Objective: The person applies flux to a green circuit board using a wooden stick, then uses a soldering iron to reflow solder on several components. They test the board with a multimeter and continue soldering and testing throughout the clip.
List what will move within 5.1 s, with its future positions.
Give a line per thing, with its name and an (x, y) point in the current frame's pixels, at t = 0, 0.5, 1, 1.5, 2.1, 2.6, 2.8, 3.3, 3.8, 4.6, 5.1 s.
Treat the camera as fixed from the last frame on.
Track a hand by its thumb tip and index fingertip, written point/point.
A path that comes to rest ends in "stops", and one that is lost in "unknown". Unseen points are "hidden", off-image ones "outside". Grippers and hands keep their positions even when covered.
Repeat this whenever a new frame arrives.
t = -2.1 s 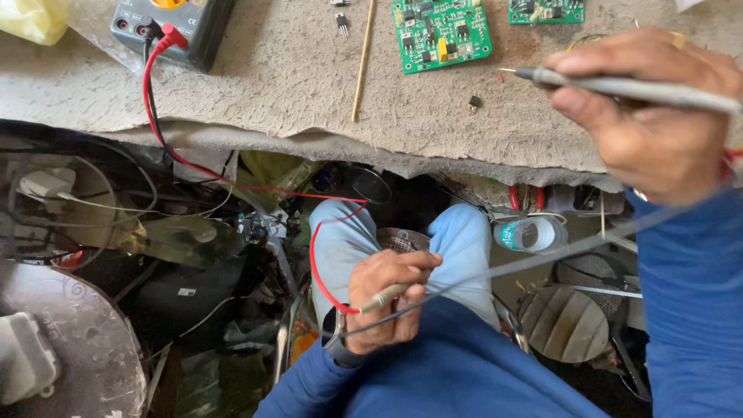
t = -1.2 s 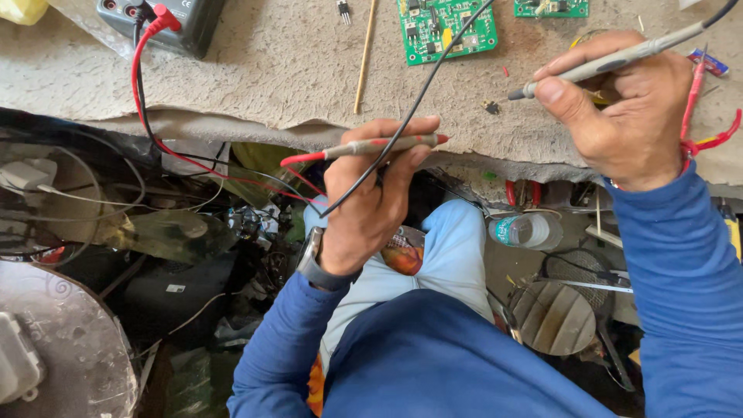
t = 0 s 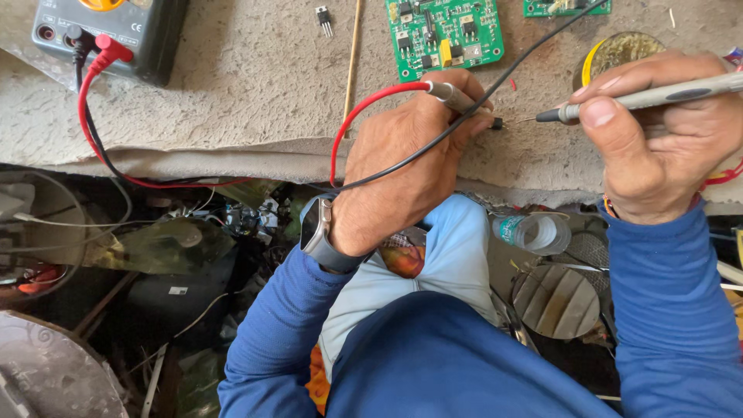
grey multimeter probe with black lead: (644, 99) (646, 104) (643, 107) (638, 107) (636, 112) (634, 112) (634, 116) (634, 116) (630, 119) (629, 118) (624, 123)
left hand: (483, 122)/(471, 101) (484, 123)/(468, 105) (486, 129)/(475, 117) (485, 127)/(469, 111) (485, 130)/(472, 112) (488, 128)/(473, 107) (488, 129)/(474, 111) (492, 127)/(476, 112) (489, 130)/(478, 120) stops
right hand: (594, 97)/(624, 88) (597, 106)/(627, 95) (592, 109)/(618, 98) (582, 119)/(608, 111) (582, 121)/(605, 110) (579, 122)/(604, 113) (571, 121)/(593, 110) (570, 120)/(599, 106) (571, 118)/(597, 105) (568, 118)/(591, 108) (557, 120)/(583, 112)

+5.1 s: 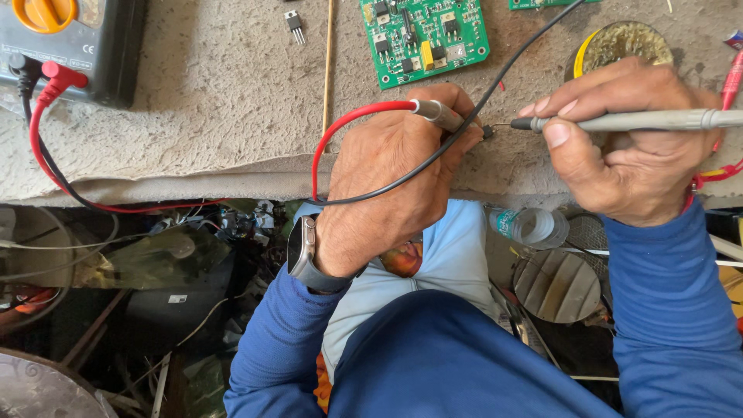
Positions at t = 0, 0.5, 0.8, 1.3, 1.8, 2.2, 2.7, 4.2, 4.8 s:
grey multimeter probe with red lead: (445, 117) (442, 118) (446, 118) (451, 115) (410, 149) (335, 293) (336, 321) stops
grey multimeter probe with black lead: (625, 121) (630, 119) (633, 122) (662, 156) outside (433, 342) hidden (437, 338) (437, 338)
small black transistor: (488, 132) (488, 132) (488, 132) (488, 132) (488, 132) (488, 132) (488, 132) outside (714, 47)
green circuit board with yellow capacitor: (425, 33) (425, 33) (425, 33) (425, 33) (425, 33) (425, 33) (425, 33) (439, 8) (468, 123)
left hand: (478, 136)/(466, 128) (475, 138)/(461, 128) (477, 136)/(462, 126) (484, 137)/(467, 117) (466, 165)/(465, 153) (354, 302)/(346, 292) (338, 333)/(317, 335) (434, 81)/outside (455, 186)/outside
right hand: (551, 118)/(578, 109) (542, 116)/(568, 104) (542, 114)/(568, 102) (550, 115)/(580, 105) (581, 144)/(604, 138) (446, 311)/(429, 294) (440, 281)/(426, 257) outside outside

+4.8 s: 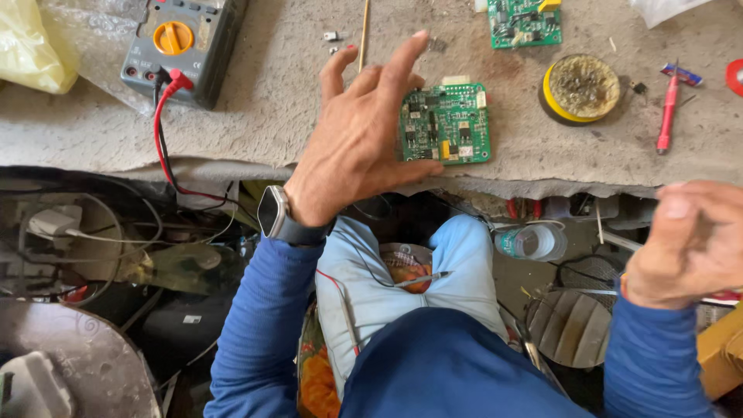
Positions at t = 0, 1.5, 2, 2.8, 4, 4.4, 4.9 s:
grey multimeter probe with red lead: (352, 331) (98, 408) (392, 79) (410, 94) (412, 94) (413, 91) (417, 91)
grey multimeter probe with black lead: (427, 279) (588, 146) (529, 105) (501, 116) (496, 111) (498, 113) (494, 108)
left hand: (437, 168)/(415, 21) outside (426, 108)/(408, 92) (442, 115)/(425, 110) (438, 118)/(421, 102) (444, 115)/(428, 94) (448, 114)/(430, 98)
right hand: (677, 200)/(673, 195) (571, 139)/(563, 121) (513, 127)/(519, 118) (485, 143)/(496, 130) (487, 135)/(503, 132) stops

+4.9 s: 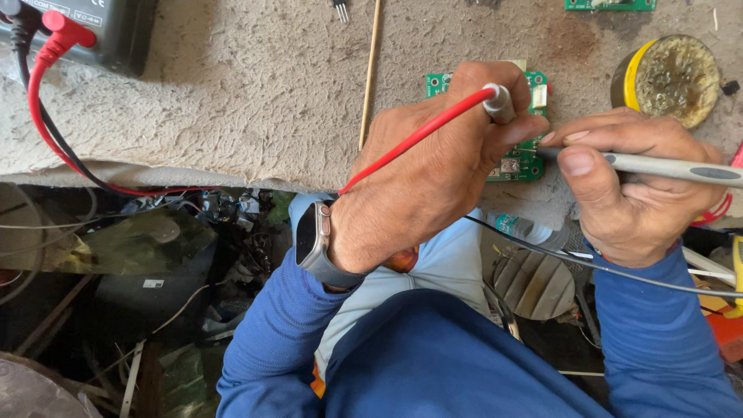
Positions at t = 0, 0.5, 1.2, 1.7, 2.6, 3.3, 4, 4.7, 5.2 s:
grey multimeter probe with red lead: (502, 108) (501, 109) (473, 197) (473, 205) (454, 196) (470, 198) (459, 193) (453, 177) hidden
grey multimeter probe with black lead: (644, 165) (646, 191) (645, 169) (645, 176) (648, 171) (640, 184) (642, 177) outside (469, 266)
left hand: (532, 131)/(509, 103) (524, 135)/(510, 103) (520, 209)/(494, 182) (527, 206)/(507, 178) (520, 183)/(500, 164) (529, 198)/(504, 175) (519, 193)/(492, 169) (518, 194)/(511, 176) (359, 329)/(343, 325)
right hand: (570, 148)/(585, 145) (556, 155)/(582, 143) (574, 153)/(578, 151) (558, 159)/(573, 148) (553, 162)/(573, 146) (552, 160)/(576, 150) (547, 162)/(566, 150) (699, 174)/(720, 122) (474, 281)/(444, 268)

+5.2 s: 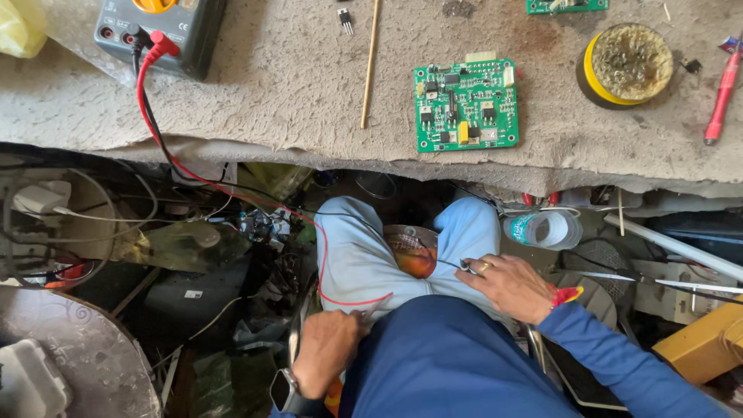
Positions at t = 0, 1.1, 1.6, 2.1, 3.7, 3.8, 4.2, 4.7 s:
green circuit board with yellow capacitor: (467, 106) (472, 101) (479, 118) (466, 118) (483, 110) (483, 111) (486, 111) (529, 130)
yellow soldering iron: hidden outside hidden hidden hidden (681, 63) (659, 82) (685, 48)
left hand: (370, 325)/(355, 322) (471, 145)/outside (511, 175)/(432, 41) (474, 161)/(413, 87) (500, 175)/(409, 56) (498, 178)/(410, 59) (500, 171)/(411, 58) (584, 219)/(607, 185)
right hand: (479, 282)/(451, 269) outside unknown

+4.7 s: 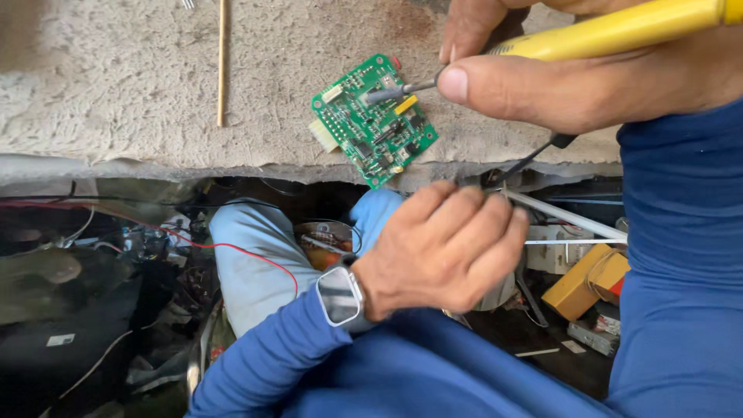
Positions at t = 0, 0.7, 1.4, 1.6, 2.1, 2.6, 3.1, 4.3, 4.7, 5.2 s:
yellow soldering iron: (569, 42) (523, 76) (496, 117) (444, 131) (436, 116) (589, 71) (607, 89) (572, 87) (576, 90) (580, 87)
small red screwdriver: hidden hidden hidden hidden (262, 211) (287, 37) (336, 26) (359, 121) (364, 123) (357, 155)
left hand: (495, 230)/(511, 195) (640, 98)/(652, 64) (549, 235)/(570, 203) (533, 264)/(531, 237) (321, 217)/(249, 165) (339, 67)/(293, 6) (370, 34)/outside (399, 117)/(365, 103) (400, 115)/(372, 107) (388, 142)/(375, 129)
right hand: (454, 81)/(466, 59) (437, 102)/(442, 86) (337, 93)/(357, 74) (253, 81)/(273, 63) (235, 62)/(260, 52) (510, 94)/(529, 82) (504, 102)/(525, 90) (513, 102)/(525, 75) (511, 104)/(522, 80) (518, 102)/(527, 78)

